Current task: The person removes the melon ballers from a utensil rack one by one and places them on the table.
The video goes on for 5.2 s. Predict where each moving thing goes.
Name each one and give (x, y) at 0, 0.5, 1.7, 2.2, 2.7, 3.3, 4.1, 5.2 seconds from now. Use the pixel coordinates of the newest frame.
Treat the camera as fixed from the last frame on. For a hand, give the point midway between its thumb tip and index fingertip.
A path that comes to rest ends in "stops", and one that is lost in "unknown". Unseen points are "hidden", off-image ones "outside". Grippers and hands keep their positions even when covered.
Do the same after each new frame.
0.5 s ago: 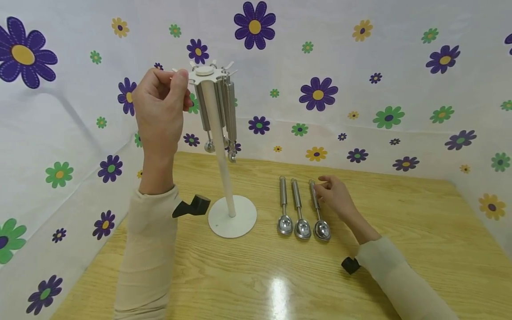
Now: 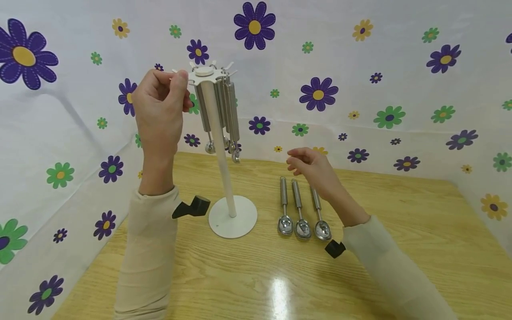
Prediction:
steel melon baller with round bowl: (232, 120) (232, 120) (240, 126) (257, 119) (281, 146) (297, 186) (315, 204) (338, 209)
right hand: (288, 157) (260, 130) (236, 117) (253, 115) (277, 141) (293, 177) (308, 193) (332, 195)

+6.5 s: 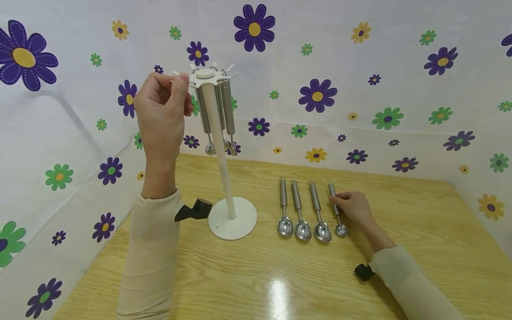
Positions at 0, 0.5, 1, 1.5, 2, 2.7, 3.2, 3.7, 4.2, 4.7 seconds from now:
steel melon baller with oval bowl: (229, 116) (229, 116) (229, 116) (229, 116) (229, 116) (229, 116) (229, 116) (239, 117) (247, 123) (266, 121)
left hand: (188, 83) (189, 83) (188, 84) (189, 83) (188, 79) (205, 82) (207, 84) (199, 82) (192, 76) (193, 77)
right hand: (330, 198) (330, 200) (332, 197) (325, 181) (295, 157) (257, 119) (237, 109) (235, 117) (240, 125) (260, 123)

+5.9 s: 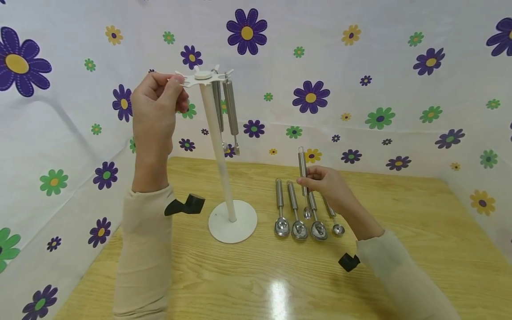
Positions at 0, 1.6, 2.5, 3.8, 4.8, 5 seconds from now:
steel melon baller with oval bowl: (304, 182) (341, 202) (349, 206) (345, 208) stops
right hand: (299, 179) (333, 195) (341, 197) stops

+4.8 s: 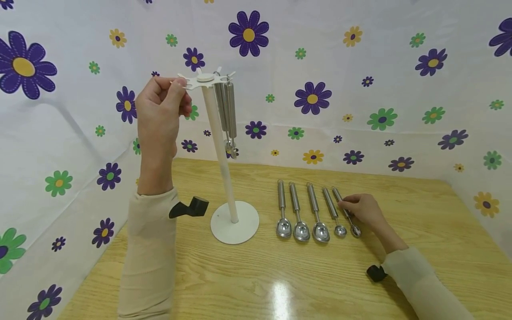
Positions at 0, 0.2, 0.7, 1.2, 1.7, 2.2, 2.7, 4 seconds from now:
small steel melon baller: (232, 119) (232, 119) (232, 119) (232, 119) (232, 119) (232, 119) (236, 124) (289, 152)
left hand: (188, 84) (188, 84) (188, 84) (182, 78) (199, 82) (198, 84) (198, 84) (192, 81)
right hand: (340, 201) (340, 200) (328, 182) (292, 160) (260, 127) (243, 110) (232, 118) (284, 150)

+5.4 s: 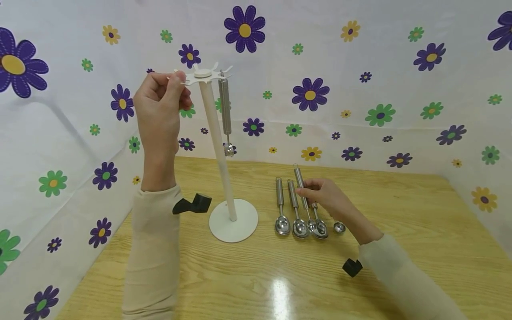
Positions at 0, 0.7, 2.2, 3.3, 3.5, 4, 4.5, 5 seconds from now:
small steel melon baller: (304, 197) (338, 201) (361, 206) stops
right hand: (298, 190) (330, 191) (353, 193) (351, 196) (351, 196) (350, 196) (351, 190) (325, 169)

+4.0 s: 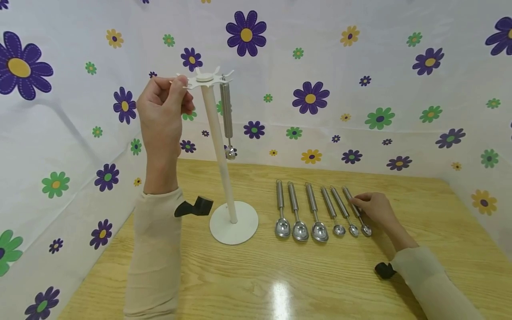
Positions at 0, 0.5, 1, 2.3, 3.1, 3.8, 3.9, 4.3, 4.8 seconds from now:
small steel melon baller: (228, 119) (228, 119) (228, 119) (229, 117) (251, 115) (303, 145) (308, 152) (321, 173) (320, 201)
left hand: (188, 82) (188, 82) (189, 81) (199, 82) (196, 82) stops
right hand: (350, 199) (351, 192) (325, 171) (234, 111) (245, 115) (297, 140) (301, 147) (314, 168) (313, 193)

